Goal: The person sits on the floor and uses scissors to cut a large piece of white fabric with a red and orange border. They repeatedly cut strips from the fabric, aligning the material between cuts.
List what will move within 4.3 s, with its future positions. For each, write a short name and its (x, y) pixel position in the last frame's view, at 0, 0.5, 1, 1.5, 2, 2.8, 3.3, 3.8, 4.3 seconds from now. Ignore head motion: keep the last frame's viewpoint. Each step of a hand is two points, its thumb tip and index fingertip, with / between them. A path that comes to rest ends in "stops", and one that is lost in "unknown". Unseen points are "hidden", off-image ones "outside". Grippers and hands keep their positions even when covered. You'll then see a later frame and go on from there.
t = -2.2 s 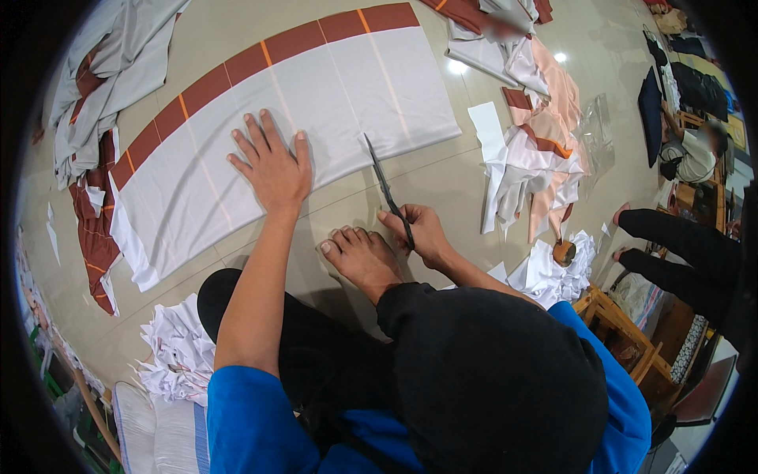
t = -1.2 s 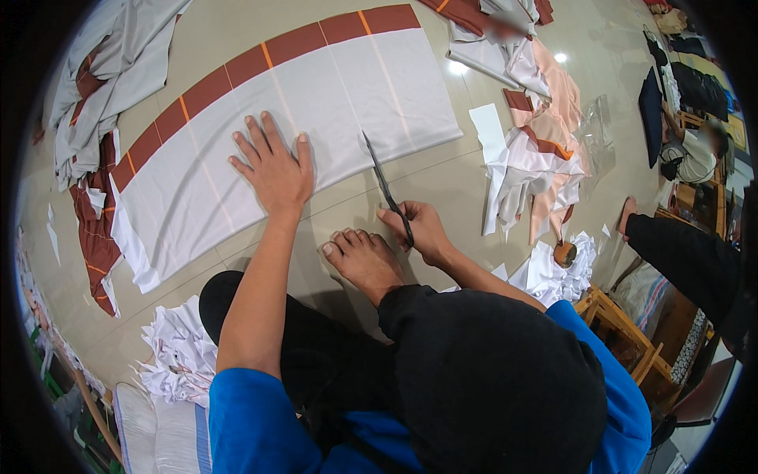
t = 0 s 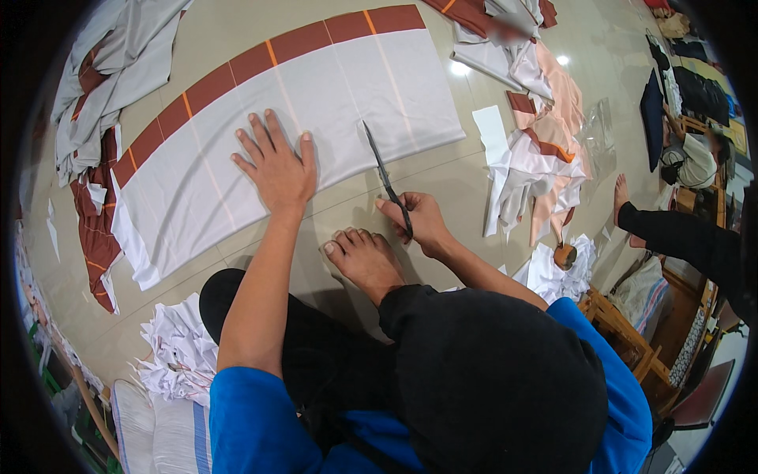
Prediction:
large black scissors: (386, 179) (382, 167) (381, 168) (375, 153) (374, 152) (370, 142) (367, 135) (367, 129) (364, 121)
right hand: (378, 201)/(401, 217) (374, 188)/(395, 205) (373, 189)/(395, 206) (366, 173)/(389, 192) (363, 174)/(384, 191) (357, 161)/(379, 176) (357, 152)/(379, 171) (354, 145)/(377, 162) (350, 136)/(372, 154)

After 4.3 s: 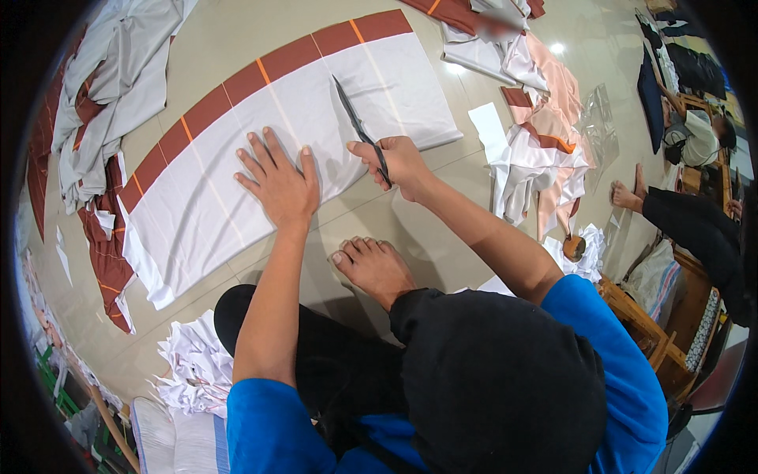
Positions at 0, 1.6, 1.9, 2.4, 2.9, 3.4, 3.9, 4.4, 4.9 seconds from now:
large black scissors: (361, 130) (351, 112) (350, 109) (349, 103) (349, 101) (342, 91) (344, 91) (339, 82) (337, 79)
right hand: (348, 147)/(372, 163) (337, 128)/(358, 141) (337, 128)/(359, 139) (335, 118)/(357, 133) (334, 117)/(357, 130) (329, 106)/(350, 120) (329, 107)/(351, 119) (327, 97)/(347, 111) (326, 95)/(345, 109)

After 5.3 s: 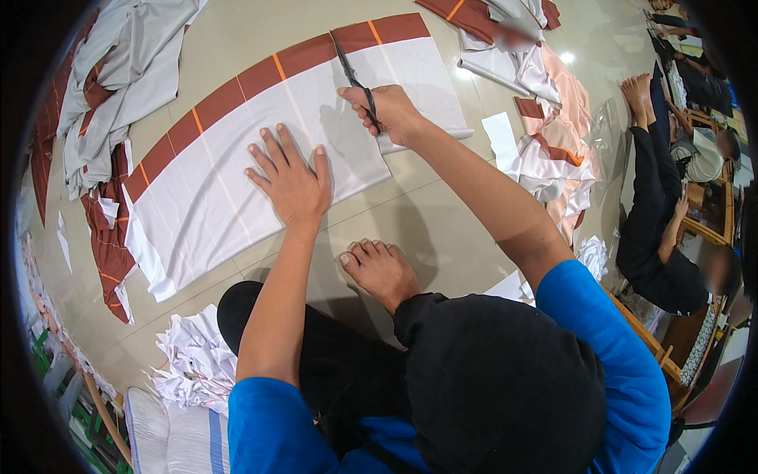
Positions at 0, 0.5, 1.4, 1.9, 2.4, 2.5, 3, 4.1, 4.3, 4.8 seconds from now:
large black scissors: (354, 79) (353, 79) (351, 73) (407, 52) outside outside (300, 94) (390, 35) (391, 35) (400, 34)
long white fabric with red border: (275, 148) (275, 148) (275, 148) (275, 148) (275, 148) (275, 148) (229, 164) (304, 138) stops
short white fabric strip with red border: (410, 73) (410, 73) (410, 73) (397, 83) outside outside stops
right hand: (341, 94)/(358, 110) (340, 97)/(360, 109) (338, 90)/(359, 103) (415, 76)/(427, 66) outside outside (325, 111)/(324, 87) (410, 57)/(417, 39) (412, 55)/(419, 38) (413, 57)/(423, 41)

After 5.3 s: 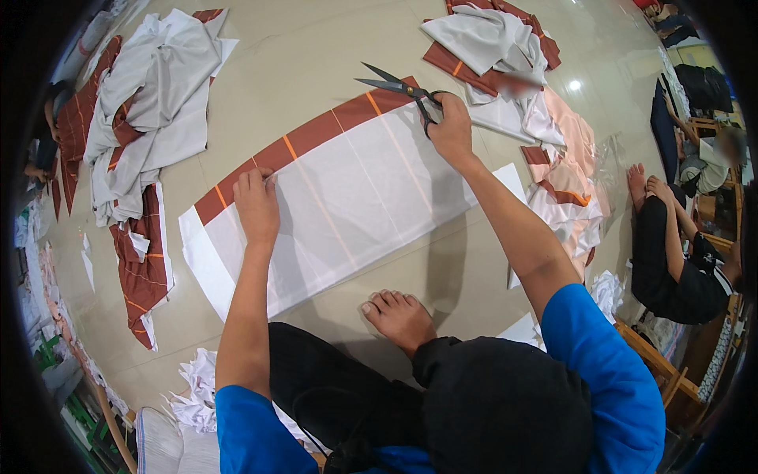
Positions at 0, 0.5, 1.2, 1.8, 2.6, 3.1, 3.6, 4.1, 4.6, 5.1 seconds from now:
large black scissors: (412, 91) (444, 270) (423, 281) (425, 277) (421, 277) (421, 277) (423, 277) (418, 271) stops
left hand: (272, 180)/(266, 173) (317, 203)/(282, 180) stops
right hand: (422, 114)/(434, 99) (444, 292)/(449, 297) (426, 296)/(431, 310) (421, 297)/(435, 308) (417, 299)/(433, 311) (417, 301)/(437, 312) (419, 302)/(439, 310) (416, 293)/(434, 305) stops

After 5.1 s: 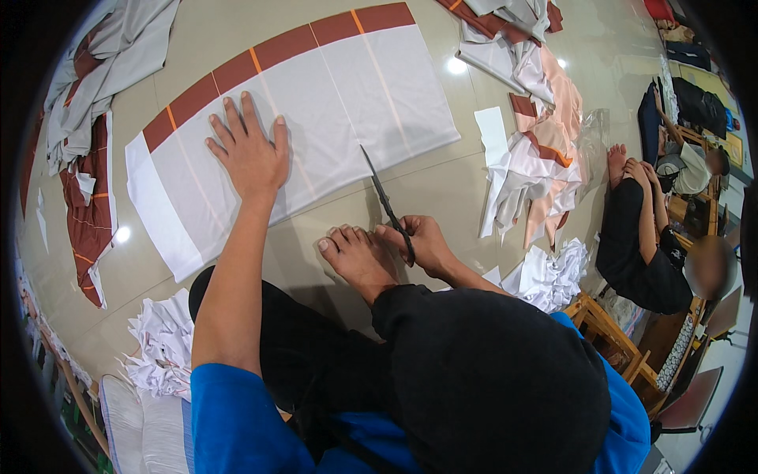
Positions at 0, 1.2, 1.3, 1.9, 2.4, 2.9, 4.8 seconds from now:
large black scissors: (385, 204) (379, 190) (377, 185) (374, 180) (370, 171) (370, 170) (362, 146)
right hand: (380, 228)/(403, 243) (373, 214)/(395, 231) (370, 210)/(392, 227) (367, 204)/(390, 221) (362, 194)/(386, 211) (361, 194)/(385, 211) (348, 166)/(375, 185)

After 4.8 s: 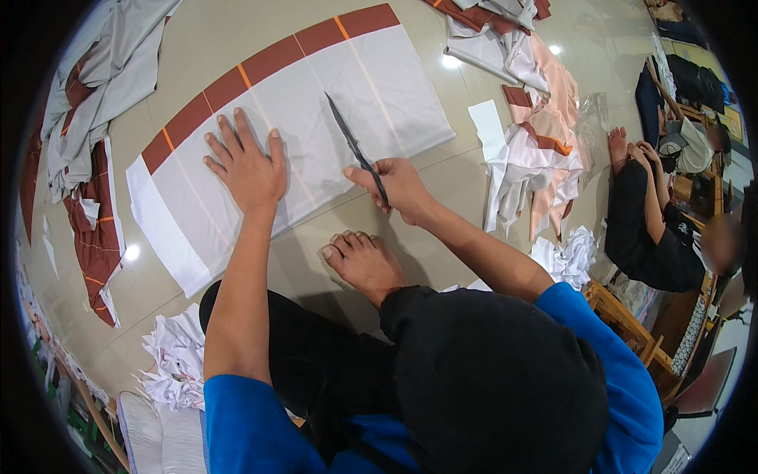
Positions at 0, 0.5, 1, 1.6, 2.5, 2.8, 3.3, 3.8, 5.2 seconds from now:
large black scissors: (358, 152) (353, 144) (349, 133) (345, 125) (338, 116) (338, 112) (336, 106) (335, 103) (326, 91)
right hand: (346, 173)/(375, 189) (340, 165)/(367, 179) (337, 153)/(361, 168) (332, 143)/(357, 159) (324, 135)/(350, 151) (324, 133)/(348, 147) (322, 125)/(347, 141) (319, 123)/(343, 136) (312, 112)/(336, 124)

